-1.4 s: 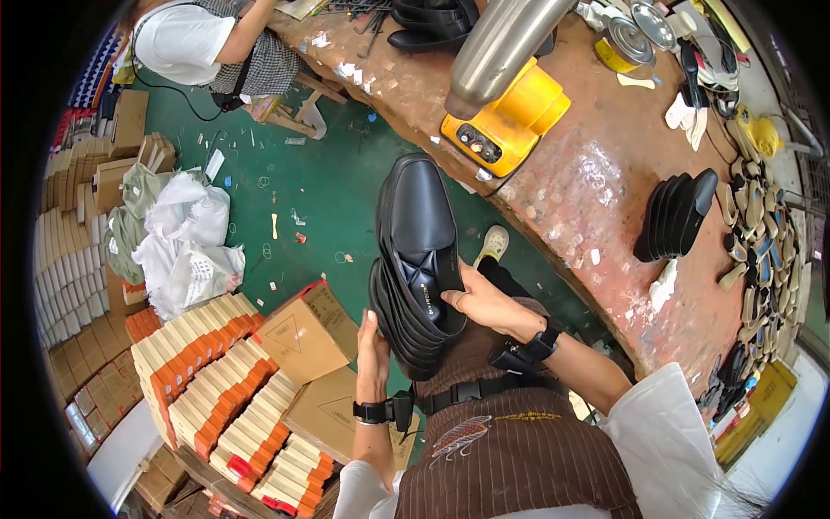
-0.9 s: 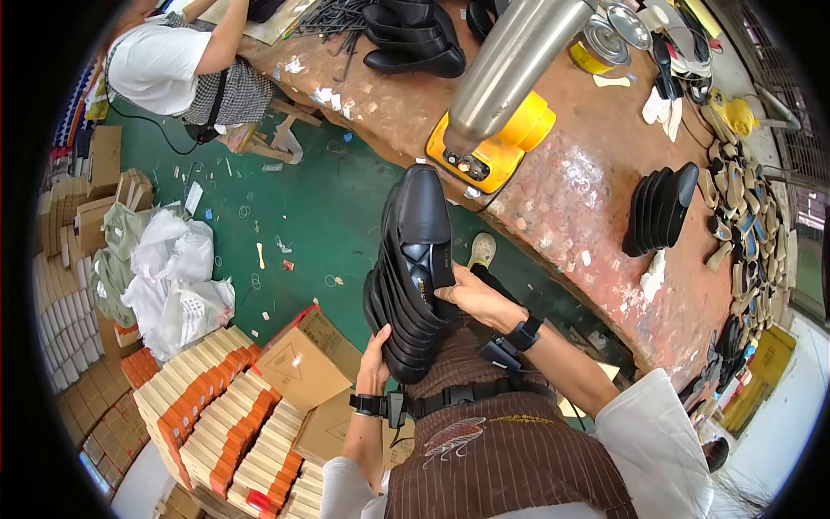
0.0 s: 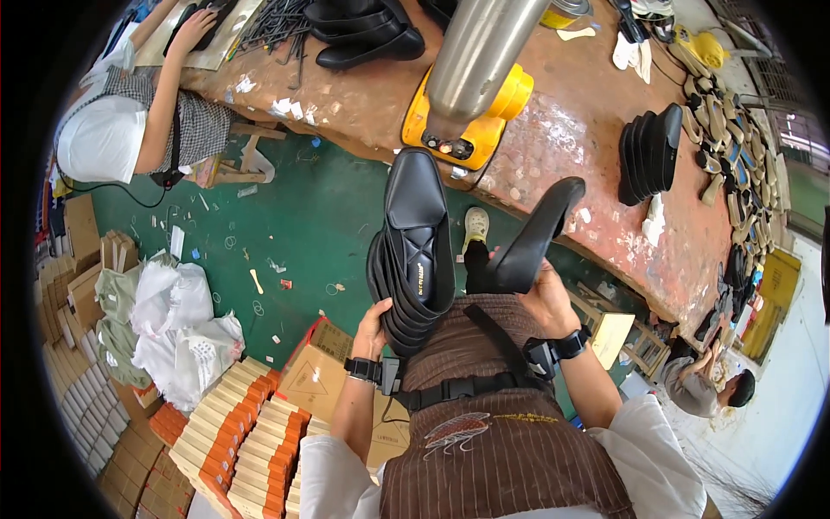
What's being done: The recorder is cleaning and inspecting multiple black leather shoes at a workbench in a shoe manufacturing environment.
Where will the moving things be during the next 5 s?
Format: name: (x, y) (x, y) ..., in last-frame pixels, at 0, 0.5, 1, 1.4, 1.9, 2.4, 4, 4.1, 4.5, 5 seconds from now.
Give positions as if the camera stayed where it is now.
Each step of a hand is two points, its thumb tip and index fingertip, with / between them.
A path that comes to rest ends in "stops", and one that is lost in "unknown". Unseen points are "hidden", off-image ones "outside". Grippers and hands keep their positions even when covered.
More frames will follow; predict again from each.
stack of black leather shoes: (412, 257) (415, 259) (461, 281) (447, 299) (429, 232) (404, 233) (408, 239) (409, 235) (399, 241) (422, 264)
stack of black leather shoes: (532, 244) (547, 244) (538, 230) (532, 220) (621, 243) (596, 244) (598, 244) (598, 245) (600, 245) (522, 250)
left hand: (387, 299)/(399, 294) (395, 306)/(404, 292) (449, 327)/(435, 287) (444, 325)/(452, 306) (415, 274)/(430, 266) (388, 277)/(404, 268) (388, 278)/(403, 269) (388, 272)/(403, 264) (371, 293)/(396, 278) (427, 303)/(415, 263)
right hand: (529, 252)/(508, 247) (539, 262)/(533, 234) (462, 269)/(451, 240) (540, 246)/(522, 238) (618, 257)/(603, 248) (593, 260)/(583, 248) (602, 257)/(592, 244) (601, 257)/(592, 244) (606, 259)/(596, 245) (501, 281)/(506, 254)

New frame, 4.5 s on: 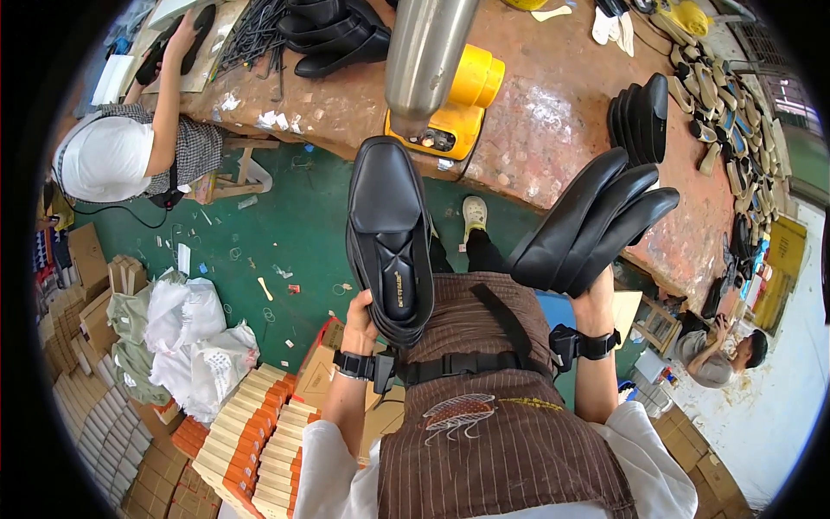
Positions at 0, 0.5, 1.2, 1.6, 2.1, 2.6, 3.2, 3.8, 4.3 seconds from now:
stack of black leather shoes: (389, 240) (413, 261) (397, 243) (409, 243) (409, 245) (386, 225) (426, 249) (405, 247) (399, 257)
stack of black leather shoes: (590, 227) (517, 248) (605, 247) (607, 265) (603, 258) (603, 250) (552, 247) (584, 186) (572, 144)
left hand: (367, 293)/(390, 276) (419, 299)/(407, 260) (372, 273)/(405, 258) (395, 285)/(416, 270) (398, 289)/(414, 269) (372, 267)/(395, 247) (443, 293)/(428, 246) (391, 260)/(403, 252) (350, 275)/(416, 257)
right hand: (597, 241)/(587, 227) (490, 271)/(493, 244) (610, 251)/(595, 236) (613, 277)/(603, 263) (611, 270)/(603, 257) (614, 266)/(604, 252) (519, 282)/(518, 253) (573, 213)/(565, 199) (563, 181)/(557, 170)

